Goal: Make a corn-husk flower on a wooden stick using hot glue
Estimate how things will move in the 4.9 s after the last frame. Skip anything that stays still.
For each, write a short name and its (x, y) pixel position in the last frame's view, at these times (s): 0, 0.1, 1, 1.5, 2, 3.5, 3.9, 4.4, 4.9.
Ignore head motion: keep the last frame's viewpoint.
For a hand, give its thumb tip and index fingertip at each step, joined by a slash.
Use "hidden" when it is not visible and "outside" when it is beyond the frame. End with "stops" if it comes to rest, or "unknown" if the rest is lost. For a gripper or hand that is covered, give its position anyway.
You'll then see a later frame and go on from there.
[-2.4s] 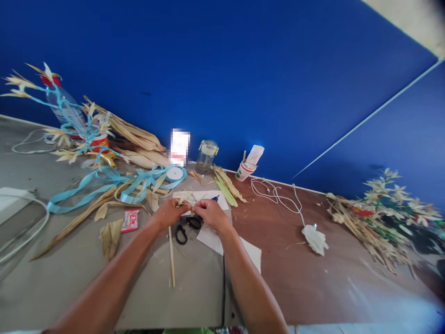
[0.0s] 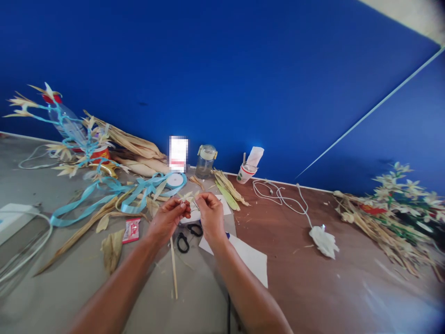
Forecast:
right hand: (197, 196)/(197, 200) (196, 197)/(195, 201) (194, 200)/(192, 203) (195, 200)/(194, 203) (193, 201)/(191, 204) (188, 207)/(179, 197) (188, 209)/(179, 195) (190, 202)/(184, 199) (187, 206)/(186, 204)

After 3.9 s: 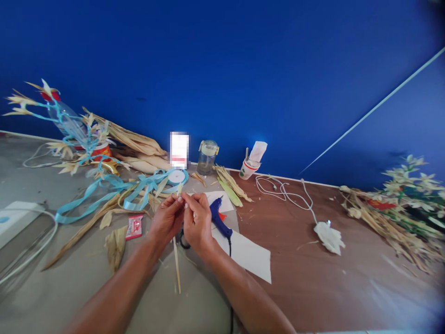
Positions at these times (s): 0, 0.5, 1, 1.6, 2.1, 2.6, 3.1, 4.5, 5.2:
small corn-husk flower: (180, 192) (184, 194) (188, 198) (190, 199) (190, 199) (191, 198) stops
left hand: (186, 199)/(181, 200) (186, 200)/(184, 200) (187, 202)/(186, 201) (189, 203)/(190, 202) (189, 204)/(190, 203) (187, 203)/(190, 201) stops
right hand: (189, 205)/(180, 192) (191, 199)/(186, 196) (188, 203)/(187, 201) (190, 203)/(190, 204) (191, 203)/(190, 204) (187, 203)/(191, 197) stops

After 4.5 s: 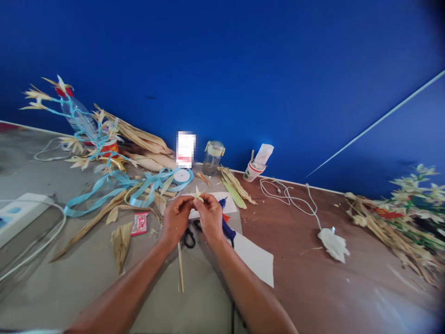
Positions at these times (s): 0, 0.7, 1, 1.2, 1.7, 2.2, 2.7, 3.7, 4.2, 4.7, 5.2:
right hand: (195, 199)/(197, 197) (196, 200)/(198, 199) (196, 200)/(196, 196) (196, 200)/(195, 197) (197, 200)/(196, 200) (198, 200)/(197, 203) (196, 200)/(199, 203) (199, 201)/(197, 205) (208, 195)/(207, 189) (206, 196)/(202, 188) (205, 198)/(198, 195)

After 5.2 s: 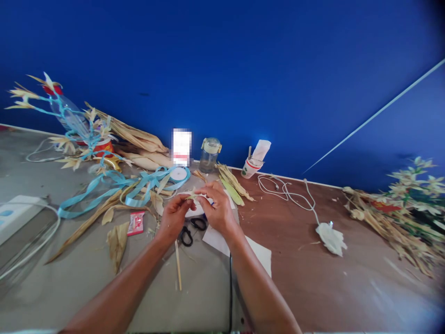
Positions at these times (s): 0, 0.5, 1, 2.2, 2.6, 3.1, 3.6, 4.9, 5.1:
blue hot glue gun: (208, 216) (208, 216) (208, 216) (208, 216) (208, 216) (208, 216) (211, 213) (221, 211) (217, 213)
left hand: (192, 201)/(194, 200) (195, 201)/(195, 201) (199, 206)/(201, 205) (196, 209)/(197, 209) (197, 210)/(196, 210) (196, 204)/(194, 205) (189, 200)/(187, 199) (185, 197)/(183, 195) (186, 197)/(183, 195)
right hand: (200, 196)/(193, 194) (199, 194)/(197, 199) (199, 194)/(201, 201) (196, 203)/(197, 209) (195, 205)/(195, 211) (211, 188)/(210, 186) (217, 222)/(223, 218) (224, 221)/(214, 217) (220, 226)/(211, 222)

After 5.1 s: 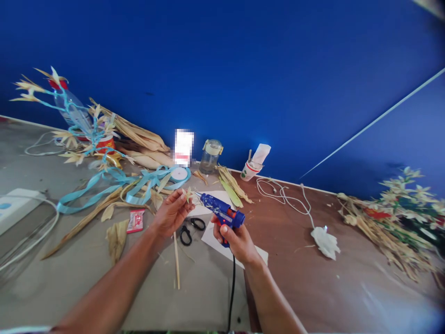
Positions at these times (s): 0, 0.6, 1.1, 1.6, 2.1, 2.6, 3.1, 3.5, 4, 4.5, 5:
blue hot glue gun: (222, 212) (218, 217) (217, 217) (218, 217) (218, 217) (217, 218) (217, 220) (216, 222) (216, 229) stops
left hand: (188, 196)/(185, 194) (190, 198)/(187, 195) (191, 199)/(188, 196) (190, 199)/(188, 195) (191, 199)/(188, 195) (190, 200)/(189, 196) (188, 198)/(185, 195) (184, 199)/(182, 194) (182, 197)/(180, 196) (182, 195)/(180, 195) (193, 204)/(191, 203)
right hand: (222, 226)/(212, 222) (218, 232)/(210, 223) (217, 232)/(210, 224) stops

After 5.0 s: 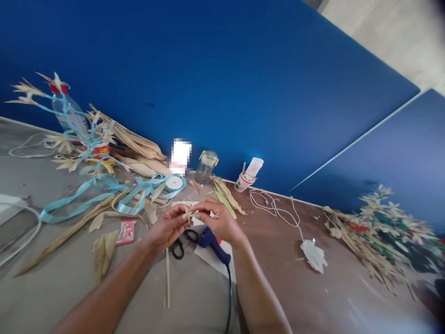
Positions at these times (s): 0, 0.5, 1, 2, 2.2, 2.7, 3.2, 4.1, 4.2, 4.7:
small corn-husk flower: (188, 213) (190, 214) (191, 214) (191, 214) (191, 213) (191, 213) (191, 213) (186, 209) (184, 206) (183, 206)
left hand: (189, 216)/(187, 214) (190, 217)/(190, 215) (191, 217)/(191, 215) (191, 217)/(190, 214) (191, 216)/(190, 214) (190, 216)/(190, 214) (191, 217)/(190, 214) (186, 212)/(185, 208) (183, 210)/(182, 206) (182, 211)/(179, 206)
right hand: (195, 213)/(189, 211) (196, 213)/(194, 217) (195, 210)/(196, 219) (195, 208)/(197, 218) (196, 207)/(197, 217) (199, 210)/(191, 208) (196, 213)/(190, 214) (212, 203)/(211, 197) (212, 218)/(212, 210) (213, 256)/(217, 239)

